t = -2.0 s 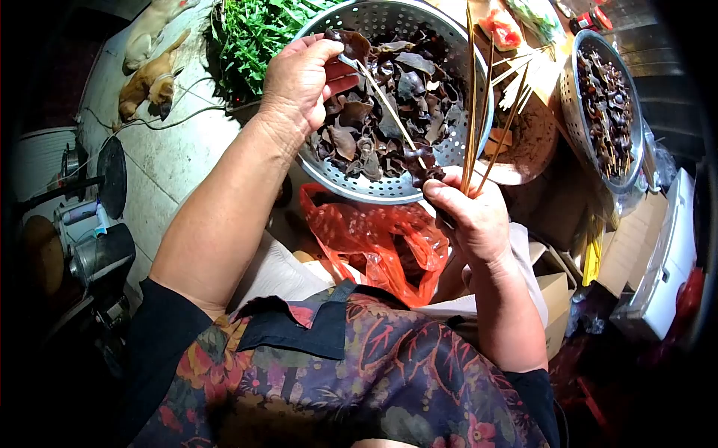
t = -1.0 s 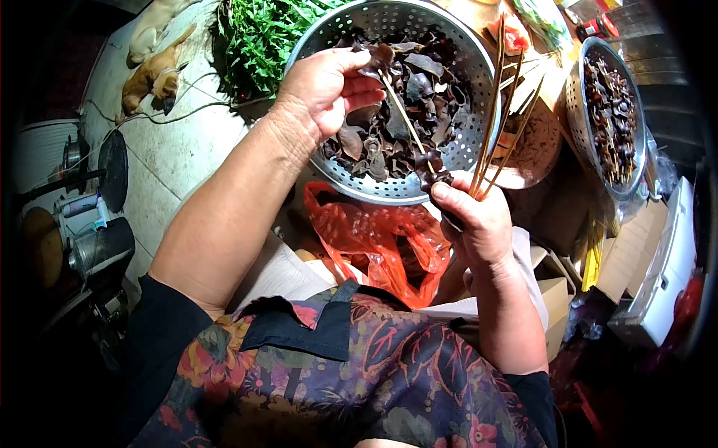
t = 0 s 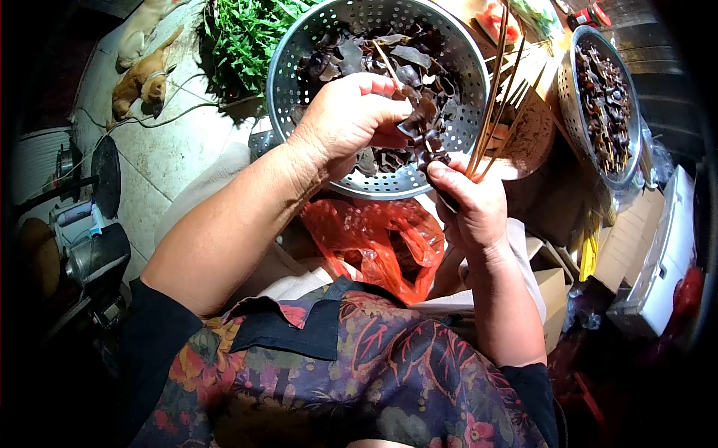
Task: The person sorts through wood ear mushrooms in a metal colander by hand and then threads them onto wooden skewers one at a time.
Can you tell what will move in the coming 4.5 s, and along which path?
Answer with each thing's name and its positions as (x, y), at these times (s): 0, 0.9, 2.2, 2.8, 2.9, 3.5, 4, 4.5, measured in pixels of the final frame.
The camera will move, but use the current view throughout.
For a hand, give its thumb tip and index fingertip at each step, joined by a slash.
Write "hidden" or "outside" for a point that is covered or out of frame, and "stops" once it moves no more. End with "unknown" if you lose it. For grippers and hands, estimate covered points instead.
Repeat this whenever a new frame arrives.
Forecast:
bundle of wooden skewers: (495, 106) (511, 110) (484, 114) (480, 113) (481, 114) (488, 116) (490, 116) (494, 115)
wooden skewer with dark mushrooms: (414, 112) (431, 104) (400, 118) (404, 117) (404, 119) (406, 123) (404, 124) (410, 122)
large reddish-brown wood ear mushroom: (417, 114) (432, 106) (402, 125) (404, 120) (404, 122) (407, 127) stops
dark glossy wood ear mushroom: hidden hidden (346, 36) (361, 40) (362, 42) (378, 72) (365, 59) (372, 62)
left hand: (412, 102)/(412, 96) (373, 117)/(383, 105) (354, 52)/(331, 6) (374, 52)/(364, 33) (363, 48)/(360, 35) (380, 75)/(385, 73) (364, 50)/(364, 33) (378, 70)/(378, 41)
right hand: (436, 168)/(432, 169) (448, 161)/(442, 160) (429, 182)/(429, 186) (424, 177)/(425, 181) (424, 179)/(425, 183) (428, 181)/(429, 187) (433, 183)/(431, 185) (436, 177)/(433, 182)

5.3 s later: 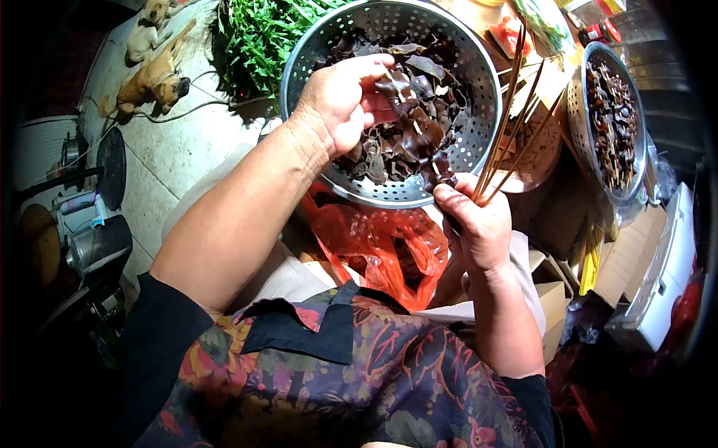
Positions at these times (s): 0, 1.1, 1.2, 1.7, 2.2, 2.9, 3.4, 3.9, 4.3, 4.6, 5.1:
bundle of wooden skewers: (505, 132) (502, 134) (502, 135) (499, 138) (500, 137) (508, 132) (502, 126) (492, 122) (515, 130) (472, 144) (432, 138)
wooden skewer with dark mushrooms: (421, 134) (416, 136) (417, 137) (413, 141) (419, 137) (426, 132) (429, 129) (426, 131) (464, 122) (449, 135) (449, 135)
large reddish-brown wood ear mushroom: (422, 138) (417, 141) (418, 141) (414, 144) (419, 138) (426, 135) (430, 133) (427, 138) (467, 128) hidden hidden
dark glossy wood ear mushroom: (396, 87) (391, 85) (392, 86) (383, 87) (397, 84) (407, 86) (413, 88) (410, 90) (455, 93) hidden hidden
left hand: (383, 67)/(394, 62) (379, 69)/(373, 49) (381, 69)/(376, 51) (365, 57)/(369, 54) (386, 55)/(398, 60) (410, 95)/(417, 93) (428, 107)/(429, 108) (427, 117)/(426, 119) (382, 64)/(377, 64) (372, 118)/(373, 116) (350, 135)/(352, 128)
right hand: (442, 192)/(438, 191) (439, 194)/(437, 199) (438, 194)/(438, 201) (436, 201)/(433, 199) (435, 198)/(435, 196) (443, 190)/(438, 189) (441, 181)/(440, 189) (440, 183)/(442, 186) (477, 168)/(471, 168) (469, 183)/(472, 180) (438, 183)/(428, 186)

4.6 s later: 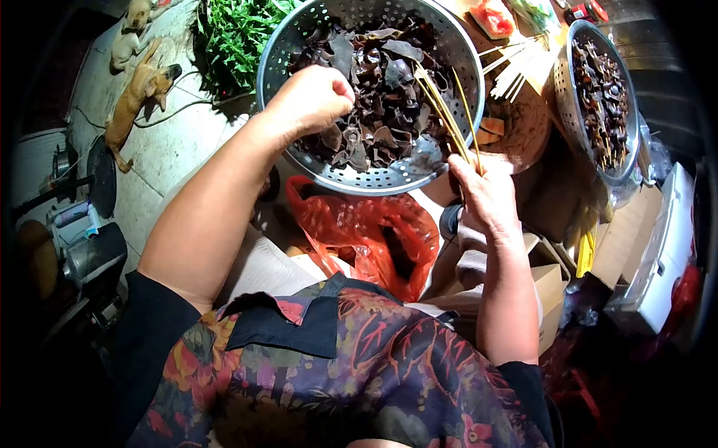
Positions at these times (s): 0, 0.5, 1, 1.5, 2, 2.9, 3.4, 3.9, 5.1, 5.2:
bundle of wooden skewers: (454, 125) (409, 120) (409, 110) (404, 125) (414, 126) (501, 123) (459, 105) (446, 111) (429, 109) (427, 110)
wooden skewer: hidden hidden hidden (387, 128) (392, 129) hidden hidden hidden (402, 114) (400, 114)
small brown wood ear mushroom: hidden (346, 98) (343, 69) (346, 64) (350, 57) hidden hidden hidden hidden hidden
translucent brown wood ear mushroom: hidden hidden hidden hidden hidden hidden hidden (343, 102) (363, 55) (361, 49)
left hand: (349, 104)/(350, 102) (328, 124)/(329, 116) (333, 44)/(348, 52) (340, 56)/(356, 58) (344, 50)/(351, 49) (429, 67)/(430, 66) (373, 139)/(352, 137) (358, 147)/(362, 143) (351, 60)/(366, 43) (348, 53)/(365, 38)
right hand: (453, 165)/(456, 162) (419, 166)/(408, 170) (415, 169)/(399, 154) (407, 180)/(395, 158) (411, 177)/(402, 159) (484, 185)/(477, 151) (449, 157)/(438, 138) (441, 159)/(427, 143) (423, 165)/(413, 150) (422, 166)/(412, 151)

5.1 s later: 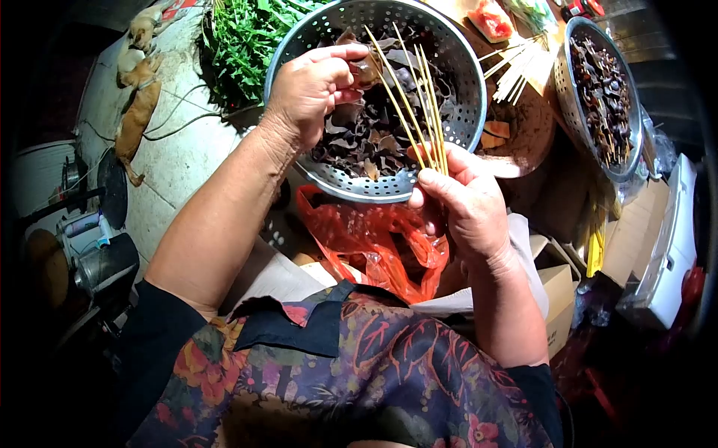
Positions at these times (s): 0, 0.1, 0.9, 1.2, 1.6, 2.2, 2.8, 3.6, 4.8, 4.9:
bundle of wooden skewers: (430, 118) (428, 118) (425, 121) (423, 121) (426, 120) (427, 119) (428, 118) (432, 119) (445, 107) (445, 109)
translucent brown wood ear mushroom: (365, 67) (363, 62) (351, 40) (352, 39) (366, 69) (374, 79) (376, 77) (392, 98) (413, 125) (414, 126)
left hand: (354, 73)/(367, 56) (350, 66)/(366, 51) (360, 59)/(353, 43) (363, 69)/(358, 48) (358, 53)/(367, 55) (363, 63)/(368, 56) (373, 72)/(376, 50) (391, 98)/(394, 79) (403, 109)/(401, 91) (406, 111)/(405, 94)
right hand: (426, 172)/(416, 157) (426, 173)/(415, 158) (423, 176)/(416, 163) (421, 178)/(415, 164) (420, 179)/(414, 162) (422, 172)/(414, 158) (422, 172)/(416, 156) (425, 174)/(419, 156) (429, 152)/(426, 148) (429, 154)/(425, 151)

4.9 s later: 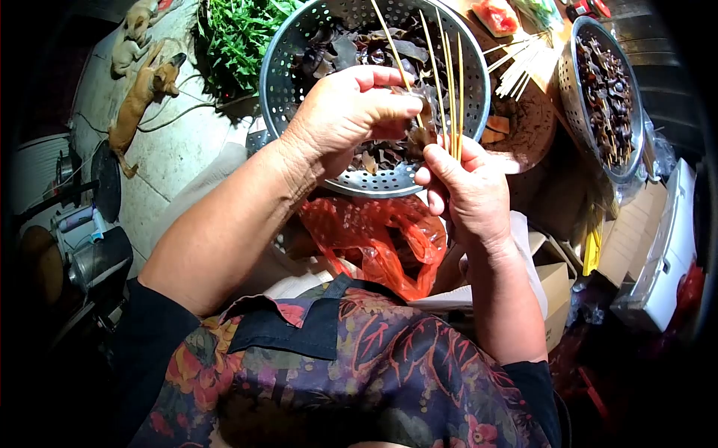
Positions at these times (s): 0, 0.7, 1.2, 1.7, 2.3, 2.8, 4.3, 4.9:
bundle of wooden skewers: (451, 103) (467, 100) (508, 98) (472, 110) (464, 105) (472, 106) (483, 105) (476, 109)
wooden skewer: (416, 108) (425, 106) (462, 112) (412, 125) (394, 124) (402, 124) (413, 126) (407, 132)
translucent brown wood ear mushroom: (418, 120) (432, 148) (463, 147) (431, 177) (421, 176) (425, 173) stops
dark curled wood ear mushroom: hidden hidden hidden (357, 40) (337, 23) (354, 31) (375, 44) (366, 52)
left hand: (411, 103)/(409, 85) (426, 106)/(423, 97) (392, 98)/(393, 91) (350, 24)/(362, 25) (322, 18)/(327, 16) (335, 22)/(344, 18) (368, 32)/(375, 37) (352, 29)/(361, 38)
right hand: (433, 149)/(428, 146) (433, 143)/(431, 139) (466, 147)/(459, 141) (434, 173)/(434, 167) (421, 172)/(422, 161) (424, 173)/(426, 163) (432, 171)/(436, 163) (429, 177)/(434, 166)

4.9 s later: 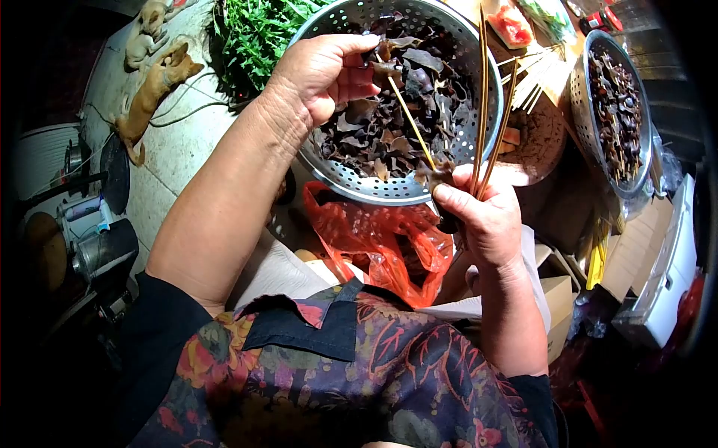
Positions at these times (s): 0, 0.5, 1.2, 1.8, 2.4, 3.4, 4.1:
bundle of wooden skewers: (490, 123) (495, 123) (490, 125) (501, 117) (483, 124) (485, 119) (468, 104)
wooden skewer: (422, 143) (427, 142) (429, 142) (441, 135) (429, 139) (411, 203) (396, 136)
translucent brown wood ear mushroom: (440, 186) (442, 184) (443, 184) (449, 173) (440, 176) (386, 233) (401, 176)
dark curled wood ear mushroom: (384, 62) (389, 54) (401, 64) (442, 124) (427, 110) (420, 193) (393, 106)
left hand: (371, 38)/(380, 47) (377, 44)/(388, 43) (390, 58)/(397, 61) (431, 119)/(436, 119) (416, 95)/(420, 94) (443, 169)/(435, 170) (391, 75)/(394, 80)
right hand: (442, 189)/(446, 178) (445, 187)/(449, 176) (445, 188)/(449, 177) (450, 173)/(453, 170) (440, 178)/(442, 174) (452, 176)/(454, 173) (425, 166)/(426, 156)

